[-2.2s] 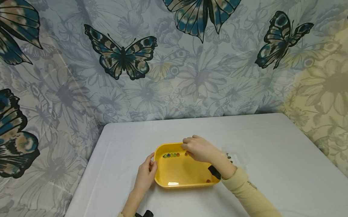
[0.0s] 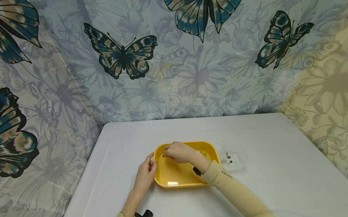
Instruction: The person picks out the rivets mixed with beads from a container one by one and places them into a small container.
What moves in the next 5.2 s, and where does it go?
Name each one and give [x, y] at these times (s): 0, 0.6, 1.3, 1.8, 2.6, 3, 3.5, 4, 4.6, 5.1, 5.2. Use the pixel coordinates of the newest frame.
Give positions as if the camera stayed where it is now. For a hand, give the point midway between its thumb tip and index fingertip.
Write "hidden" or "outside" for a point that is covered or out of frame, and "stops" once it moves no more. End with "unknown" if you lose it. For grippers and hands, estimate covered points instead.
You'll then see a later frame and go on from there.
right hand: [173, 158] [169, 158] [167, 158] [167, 159] stops

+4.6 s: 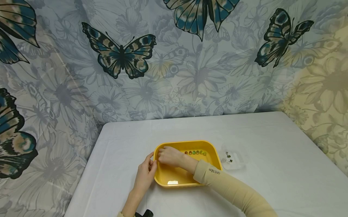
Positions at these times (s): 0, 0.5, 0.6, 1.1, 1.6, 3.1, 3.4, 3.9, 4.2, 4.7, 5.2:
right hand: [166, 161] [167, 161] [166, 161] [168, 159] [171, 158] [187, 153] [190, 154] [198, 149] [203, 148] [210, 147] [215, 148]

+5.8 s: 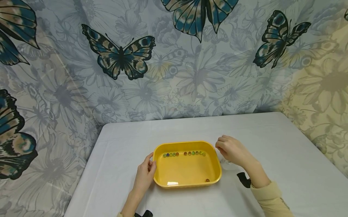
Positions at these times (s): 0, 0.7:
small dark metal rivet: [216, 148] [227, 151]
right hand: [223, 150] [234, 153]

